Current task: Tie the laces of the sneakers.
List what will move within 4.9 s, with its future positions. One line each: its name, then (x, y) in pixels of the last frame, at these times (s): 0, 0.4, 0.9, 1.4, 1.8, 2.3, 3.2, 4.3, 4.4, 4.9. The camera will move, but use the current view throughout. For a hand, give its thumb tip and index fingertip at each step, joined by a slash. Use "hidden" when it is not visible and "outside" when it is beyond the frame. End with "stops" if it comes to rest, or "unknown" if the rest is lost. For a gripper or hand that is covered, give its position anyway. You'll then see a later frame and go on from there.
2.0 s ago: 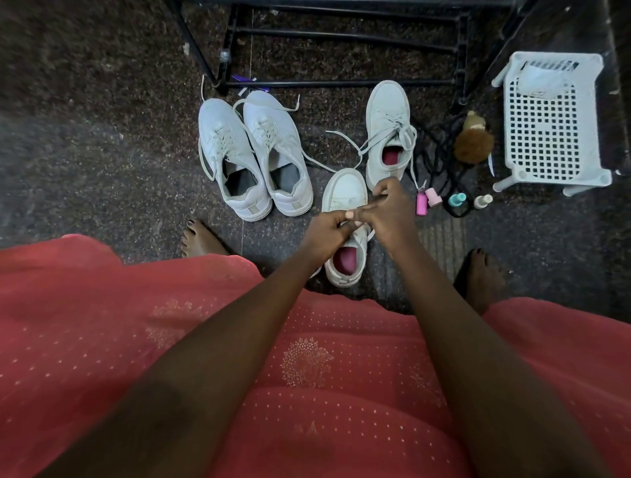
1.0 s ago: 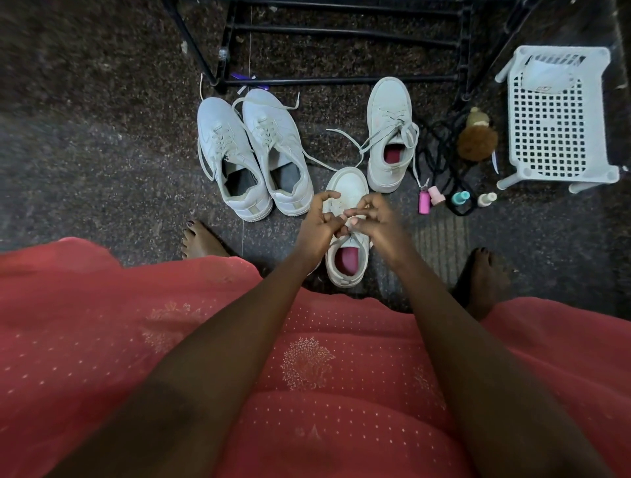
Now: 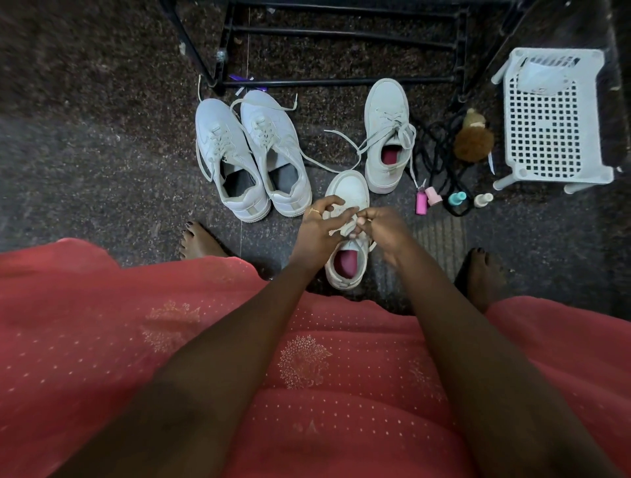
off-white sneaker with pink insole: (347, 230) (346, 230) (348, 232) (350, 231) (346, 225) (340, 148) (332, 169) stops
white sneaker with grey insole: (275, 153) (275, 153) (275, 153) (275, 153) (275, 153) (275, 153) (286, 177) (296, 227) (295, 228) (297, 232)
left hand: (346, 231)/(351, 209) (341, 225)/(347, 226) (316, 235)/(322, 245) (331, 234)/(324, 240) (334, 265)/(336, 261) (334, 179)/(338, 185) (288, 223)/(287, 214) (269, 238)/(277, 241) stops
right hand: (361, 223)/(351, 227) (364, 224)/(356, 221) (398, 221)/(394, 219) (394, 226)/(388, 225) (355, 267)/(352, 262) (360, 170)/(364, 172) (309, 229)/(305, 221) (303, 230)/(301, 229) (306, 232)/(306, 231) (315, 229)/(311, 227)

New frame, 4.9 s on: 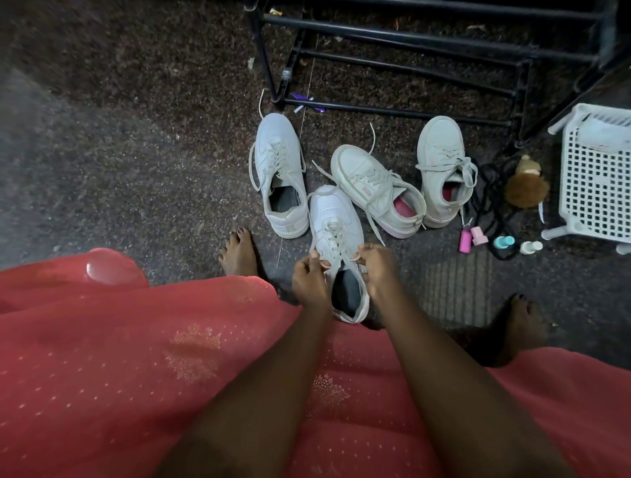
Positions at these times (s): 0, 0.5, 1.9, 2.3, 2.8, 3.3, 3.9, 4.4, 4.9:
white sneaker with grey insole: (339, 252) (345, 258) (339, 288) (340, 285) (338, 282) (339, 264) stops
left hand: (313, 253)/(321, 260) (327, 230)/(342, 236) (354, 172)/(355, 166) (357, 197)/(366, 165) (269, 177)/(281, 187) (251, 264)/(260, 260) (331, 265)/(331, 256) (306, 272)/(312, 275) (306, 255)/(309, 268)
right hand: (359, 253)/(357, 250) (346, 227)/(340, 226) (356, 198)/(378, 184) (385, 180)/(362, 193) (410, 189)/(395, 187) (527, 242)/(524, 244) (359, 267)/(346, 259) (399, 263)/(389, 263) (382, 284)/(375, 287)

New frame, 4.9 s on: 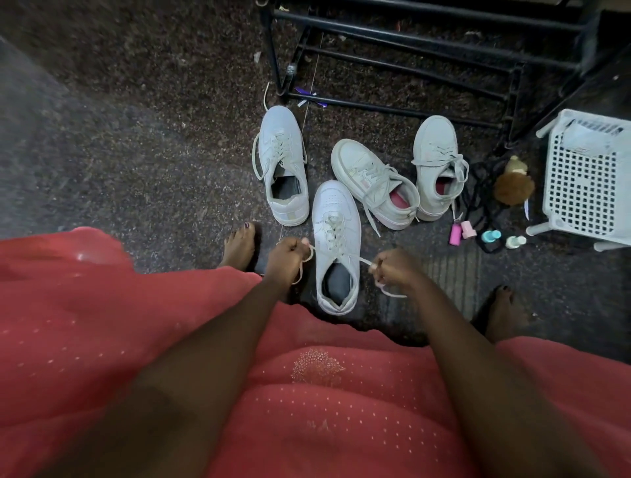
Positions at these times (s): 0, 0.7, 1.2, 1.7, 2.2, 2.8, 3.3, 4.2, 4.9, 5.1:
left hand: (306, 240)/(309, 252) (339, 237)/(343, 247) (343, 229)/(340, 245) (335, 231)/(335, 241) (335, 243)/(323, 209) (330, 249)/(334, 242) (334, 238)/(338, 228) (298, 258)/(300, 273) (326, 289)/(323, 283) (322, 285)/(321, 291)
right hand: (377, 270)/(370, 273) (338, 234)/(343, 226) (340, 229)/(341, 223) (354, 235)/(348, 232) (338, 246)/(343, 243) (354, 249)/(341, 247) (341, 243)/(336, 239) (384, 229)/(376, 228) (344, 287)/(353, 277) (357, 280)/(356, 279)

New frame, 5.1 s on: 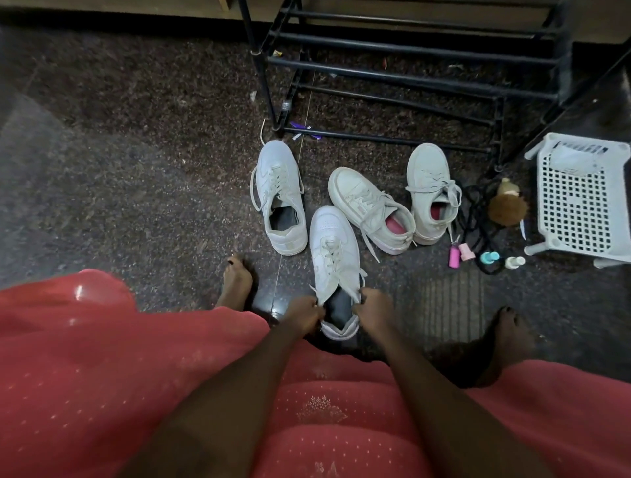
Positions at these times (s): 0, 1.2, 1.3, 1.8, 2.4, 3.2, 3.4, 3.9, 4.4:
white sneaker with grey insole: (336, 273) (332, 199) stops
white sneaker with grey insole: (281, 197) (280, 197) (281, 206) (299, 267) (299, 267) (293, 273) (295, 278) (281, 309) (277, 309)
left hand: (323, 315)/(322, 321) (279, 235)/(274, 237) (285, 249)/(279, 248) (294, 297)/(297, 294) (274, 278)/(284, 276) (275, 269)/(281, 275) (282, 254)/(286, 257) (292, 224)/(294, 240) (285, 210)/(291, 219)
right hand: (358, 308)/(358, 307) (299, 245)/(292, 234) (301, 255)/(296, 248) (318, 291)/(319, 296) (328, 276)/(322, 278) (310, 266)/(308, 264) (291, 244)/(296, 246) (267, 192)/(275, 191) (271, 194)/(274, 186)

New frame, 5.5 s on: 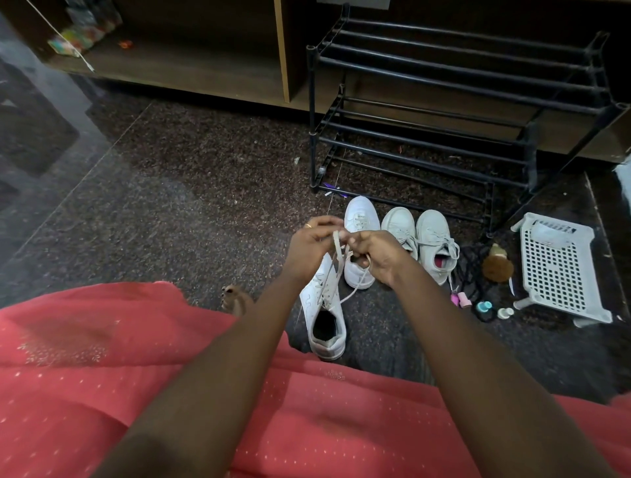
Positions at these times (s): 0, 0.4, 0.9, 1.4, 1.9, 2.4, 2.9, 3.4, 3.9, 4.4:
left hand: (340, 237)/(345, 229) (294, 244)/(297, 247) (254, 286)/(259, 296) (308, 296)/(307, 290) (314, 308)/(318, 306) (312, 310)/(315, 312) (318, 278)/(326, 287) (337, 280)/(340, 290) (339, 278)/(337, 292) (335, 280)/(336, 270)
right hand: (353, 252)/(344, 244) (373, 247)/(372, 246) (460, 285)/(456, 287) (392, 305)/(385, 303) (348, 305)/(344, 306) (357, 304)/(351, 303) (345, 293)/(345, 301) (337, 278)/(336, 275) (339, 280)/(340, 274) (347, 288)/(347, 283)

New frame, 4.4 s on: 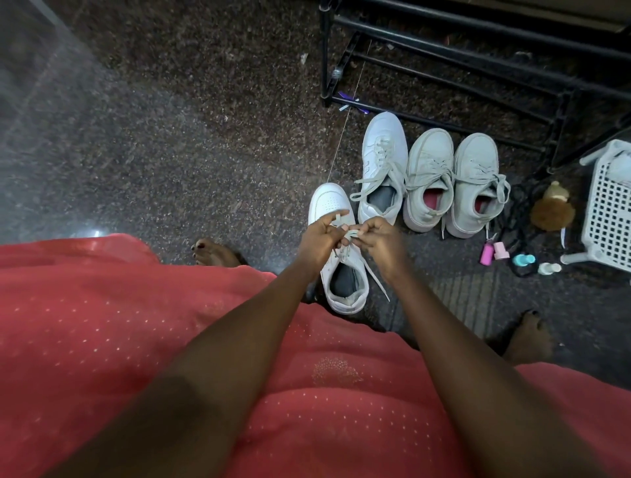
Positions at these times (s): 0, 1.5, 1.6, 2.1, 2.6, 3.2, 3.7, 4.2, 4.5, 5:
white sneaker with grey insole: (383, 169) (383, 169) (383, 169) (383, 169) (383, 169) (383, 169) (384, 166) (381, 171) (366, 177) outside
white sneaker with grey insole: (339, 250) (337, 249) (336, 247) (339, 246) (339, 245) (337, 244) (326, 175) (331, 168) (315, 188) outside
left hand: (345, 228)/(347, 215) (341, 236)/(344, 227) (333, 230)/(341, 232) (302, 258)/(306, 253) (293, 251)/(302, 254) (361, 294)/(347, 284) (320, 221)/(322, 216) (338, 216)/(335, 216) (331, 236)/(334, 238) outside/(319, 23)
right hand: (360, 238)/(360, 235) (346, 238)/(338, 233) (342, 234)/(338, 231) (396, 248)/(387, 240) (397, 248)/(393, 240) (358, 295)/(354, 296) (359, 219)/(354, 208) (372, 215)/(367, 216) (367, 241)/(365, 244) (423, 7)/(422, 62)

